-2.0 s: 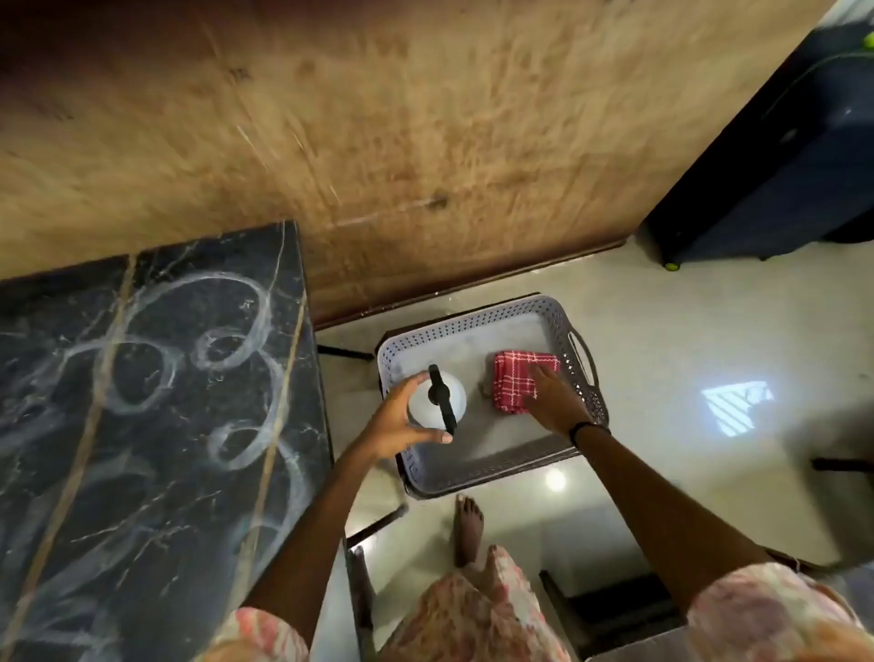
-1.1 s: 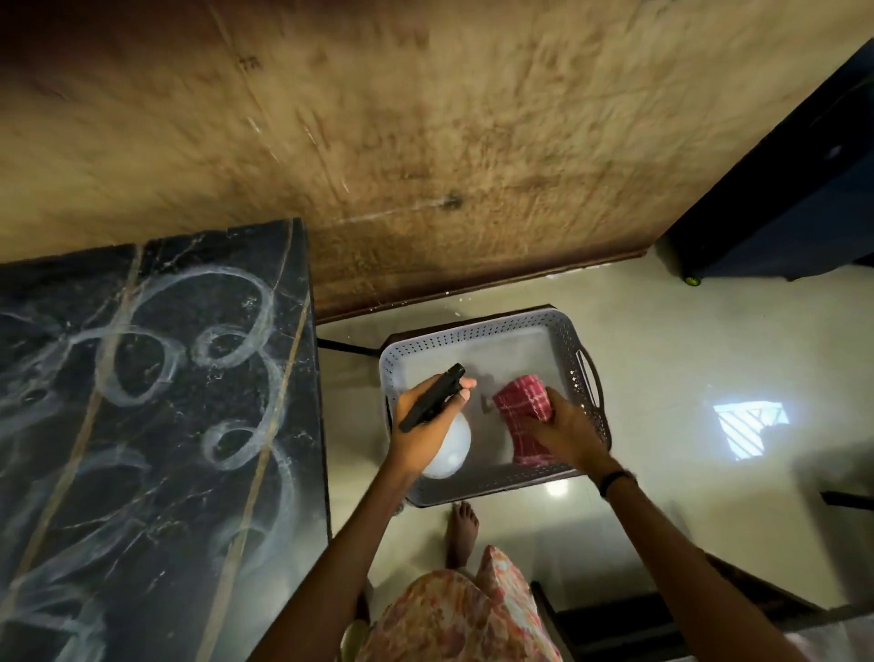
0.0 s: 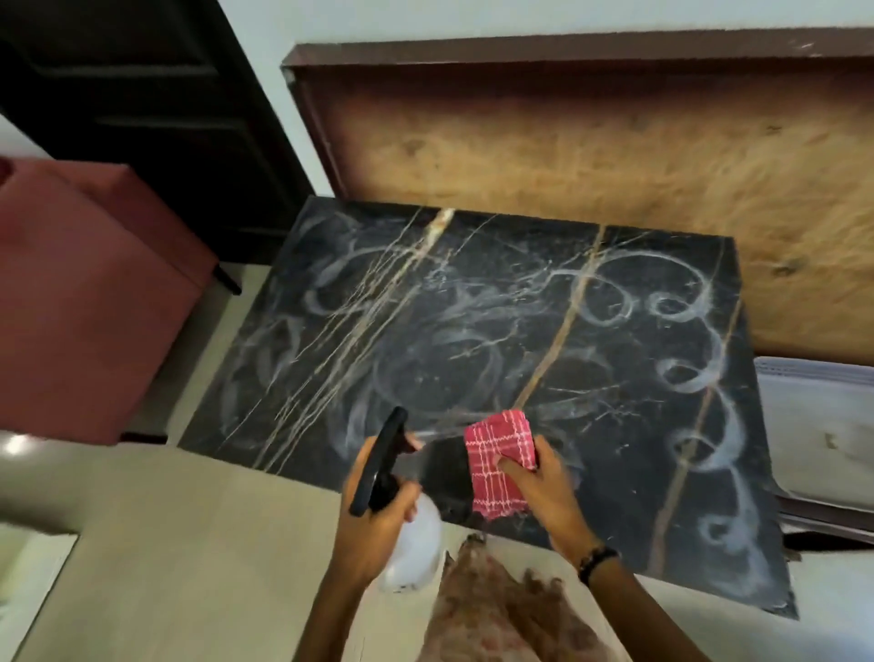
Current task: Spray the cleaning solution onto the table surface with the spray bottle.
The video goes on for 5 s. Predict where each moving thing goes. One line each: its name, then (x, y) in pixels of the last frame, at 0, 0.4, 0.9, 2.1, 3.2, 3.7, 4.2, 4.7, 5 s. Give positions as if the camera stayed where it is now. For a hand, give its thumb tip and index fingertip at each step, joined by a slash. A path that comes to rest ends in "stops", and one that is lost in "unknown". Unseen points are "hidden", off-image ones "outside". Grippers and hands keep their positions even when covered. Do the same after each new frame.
white spray bottle with black trigger: (402, 521) (319, 583) (303, 560) (301, 534) (309, 525) (293, 527) (306, 530) (258, 524) (162, 515)
red checked cloth: (500, 463) (406, 464) (409, 460) (412, 462) (411, 462) (410, 462) (413, 462) (382, 463) (270, 397)
left hand: (407, 484)/(409, 491) (336, 537)/(347, 514) (368, 528)/(375, 515) (361, 486)/(357, 495) (376, 504)/(375, 504) (359, 493)/(364, 485) (367, 497)/(371, 491) (285, 475)/(290, 464) (186, 472)/(188, 456)
right hand: (498, 460)/(505, 445) (418, 466)/(428, 447) (437, 488)/(446, 451) (440, 514)/(445, 466) (436, 512)/(446, 465) (440, 502)/(447, 460) (438, 463)/(452, 438) (384, 452)/(386, 448) (267, 413)/(281, 397)

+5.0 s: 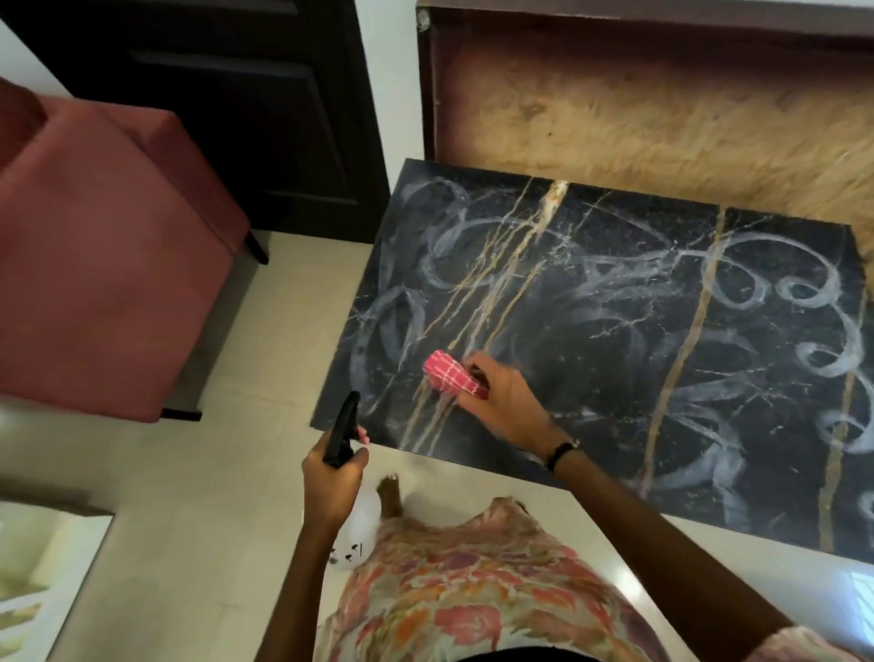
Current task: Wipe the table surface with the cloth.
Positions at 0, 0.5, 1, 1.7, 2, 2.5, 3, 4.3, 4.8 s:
white spray bottle with black trigger: (351, 500) (232, 470) (232, 447) (243, 433) (254, 419) (284, 396) (296, 386) (345, 287) (354, 258)
red checked cloth: (455, 375) (386, 405) (326, 414) (356, 393) (416, 384) (408, 398) (373, 368) (436, 278) (416, 250)
left hand: (363, 454)/(368, 437) (262, 438)/(268, 411) (259, 418)/(264, 394) (267, 406)/(274, 382) (281, 392)/(289, 371) (305, 371)/(314, 348) (311, 363)/(320, 336) (356, 270)/(367, 246) (369, 237)/(377, 225)
right hand: (455, 392)/(463, 375) (381, 423)/(394, 394) (312, 437)/(319, 395) (336, 408)/(344, 375) (398, 393)/(406, 362) (396, 417)/(392, 384) (358, 386)/(356, 361) (425, 289)/(424, 267) (406, 262)/(404, 243)

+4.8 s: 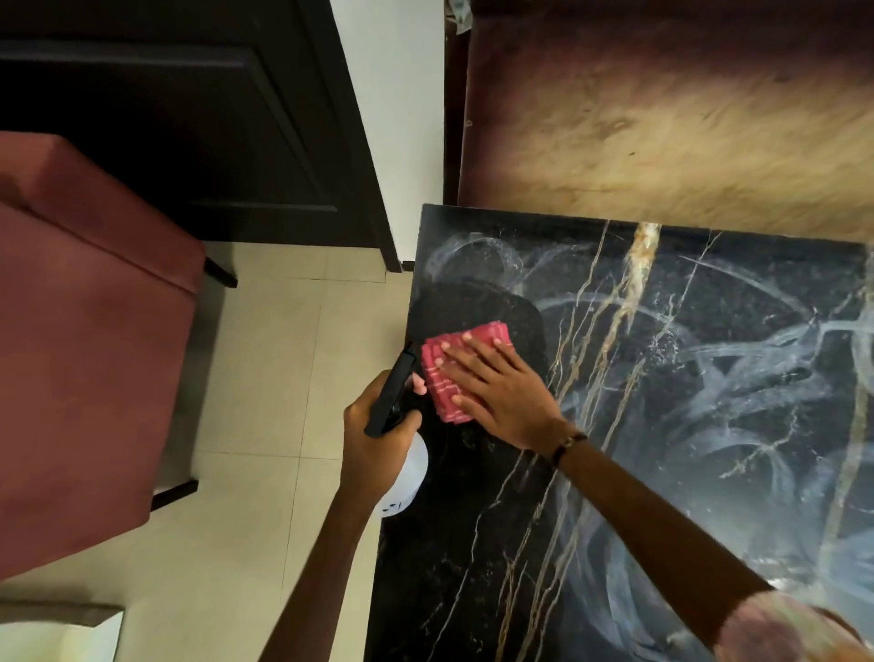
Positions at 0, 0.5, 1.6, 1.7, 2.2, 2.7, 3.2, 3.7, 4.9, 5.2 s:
white spray bottle with black trigger: (399, 455) (414, 434) (412, 436) (420, 434) (508, 413) (540, 444) (558, 475) (566, 505) (546, 628) outside
red checked cloth: (467, 370) (455, 294) (519, 244) (519, 280) (578, 253) (644, 240) (675, 279) (682, 353) (675, 429) (579, 472)
left hand: (414, 409)/(423, 386) (429, 389)/(438, 366) (432, 390)/(435, 370) (432, 389)/(443, 365) (514, 368)/(527, 344) (534, 399)/(559, 386) (551, 426)/(576, 413) (560, 452)/(585, 431) (544, 565)/(547, 560) (542, 607)/(544, 598)
right hand: (457, 395)/(446, 357) (440, 315)/(435, 278) (499, 255)/(504, 221) (504, 296)/(501, 258) (560, 266)/(559, 232) (621, 248)/(627, 215) (653, 293)/(652, 258) (667, 369)/(658, 329) (661, 449)/(648, 403) (566, 499)/(552, 452)

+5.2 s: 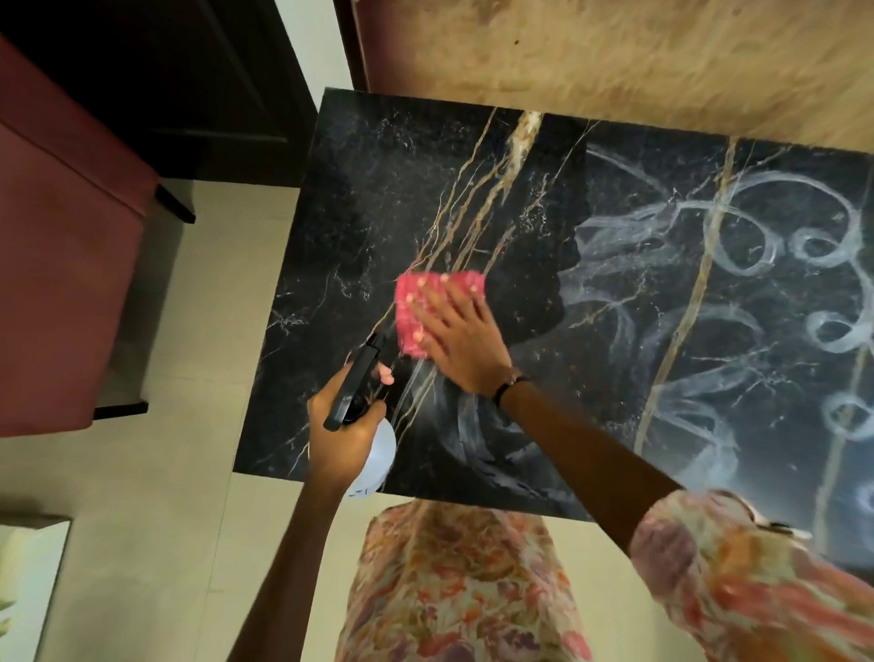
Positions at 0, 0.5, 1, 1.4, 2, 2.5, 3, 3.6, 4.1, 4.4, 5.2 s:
white spray bottle with black trigger: (365, 438) (340, 480) (324, 516) (319, 532) (346, 534) (448, 522) (528, 503) (571, 468) (567, 402) (546, 366) (547, 270)
red checked cloth: (438, 313) (466, 323) (494, 374) (452, 466) (528, 482) (574, 495) (614, 480) (626, 434) (579, 352) (663, 332) (611, 220)
left hand: (373, 395)/(373, 386) (350, 437)/(348, 418) (338, 470)/(330, 453) (328, 491)/(330, 471) (363, 486)/(363, 477) (456, 477)/(465, 460) (523, 458)/(552, 454) (577, 427)/(590, 405) (571, 367)/(601, 355) (554, 334)/(573, 309) (554, 242)/(573, 229)
right hand: (423, 333)/(417, 298) (443, 340)/(445, 301) (475, 393)/(475, 352) (443, 501)/(430, 457) (517, 517)/(508, 467) (567, 533)/(550, 485) (612, 518)/(592, 474) (627, 469)/(604, 429) (571, 379)/(556, 341) (654, 350)/(644, 313) (589, 237)/(591, 205)

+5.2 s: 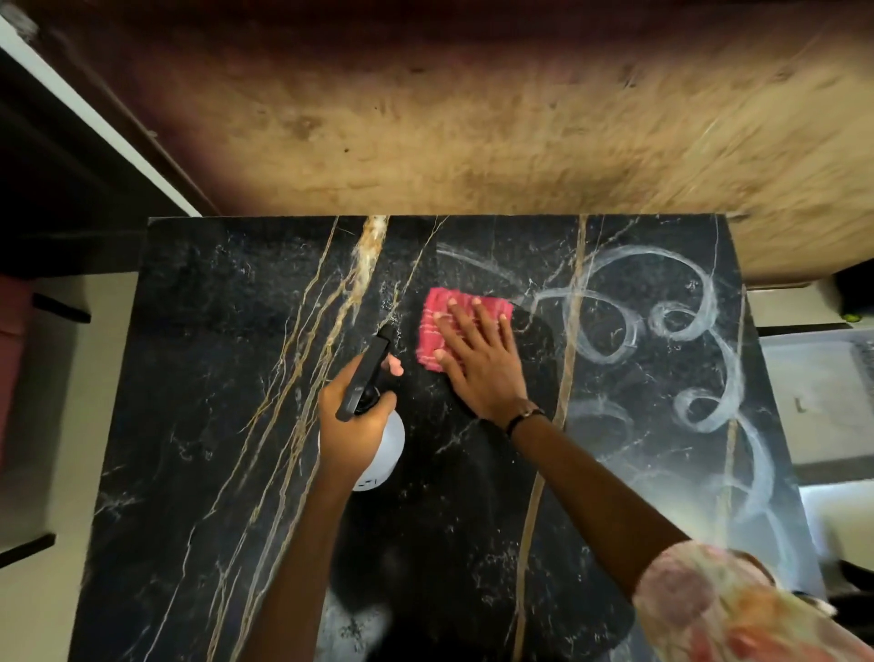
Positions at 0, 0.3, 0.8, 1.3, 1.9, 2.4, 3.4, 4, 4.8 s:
white spray bottle with black trigger: (373, 430) (375, 390) (379, 357) (380, 352) (389, 358) (472, 363) (548, 426) (562, 488) (599, 567)
red checked cloth: (463, 330) (516, 346) (482, 306) (421, 262) (483, 273) (539, 241) (631, 271) (650, 310) (586, 384)
left hand: (382, 391)/(395, 379) (385, 354)/(401, 341) (390, 321)/(401, 305) (397, 314)/(404, 313) (403, 321)/(414, 299) (481, 329)/(496, 303) (547, 390)/(566, 365) (560, 448)/(583, 422) (595, 515)/(625, 493)
right hand: (443, 353)/(442, 315) (509, 368)/(501, 330) (476, 330)/(465, 296) (414, 289)/(405, 258) (475, 299)/(467, 264) (523, 265)/(518, 232) (613, 297)/(612, 262) (634, 337)/(632, 300) (575, 412)/(559, 374)

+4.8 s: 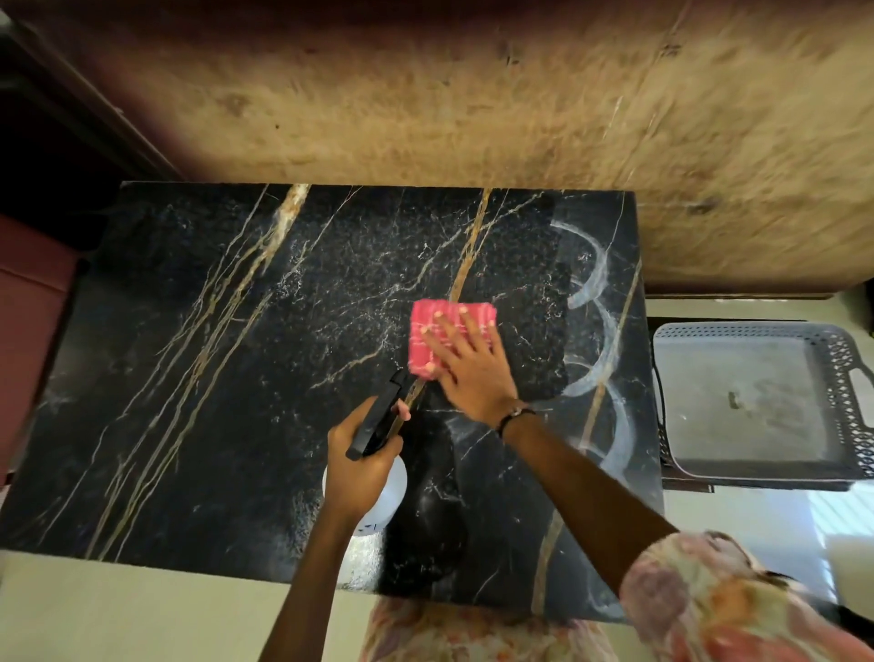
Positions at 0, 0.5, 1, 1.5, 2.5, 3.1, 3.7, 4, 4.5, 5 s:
white spray bottle with black trigger: (376, 474) (378, 513) (373, 539) (345, 611) outside (439, 633) (510, 563) (529, 538) (527, 472) (504, 372)
red checked cloth: (452, 338) (488, 360) (523, 413) (518, 512) (518, 585) (611, 600) (624, 557) (629, 395) (631, 390) (617, 344)
left hand: (396, 436)/(409, 412) (396, 473)/(409, 451) (394, 497)/(407, 477) (372, 562)/(384, 545) (380, 627)/(396, 619) (463, 578)/(485, 568) (522, 515)/(546, 493) (542, 495)/(568, 473) (545, 436)/(570, 414) (523, 344)/(547, 320)
right hand: (437, 363)/(429, 328) (472, 385)/(466, 349) (511, 442)/(503, 402) (510, 545)/(501, 499) (507, 627)/(503, 572) (605, 647)/(590, 590) (631, 606)/(607, 559) (610, 429)/(606, 384) (618, 424)/(613, 381) (607, 374)/(600, 336)

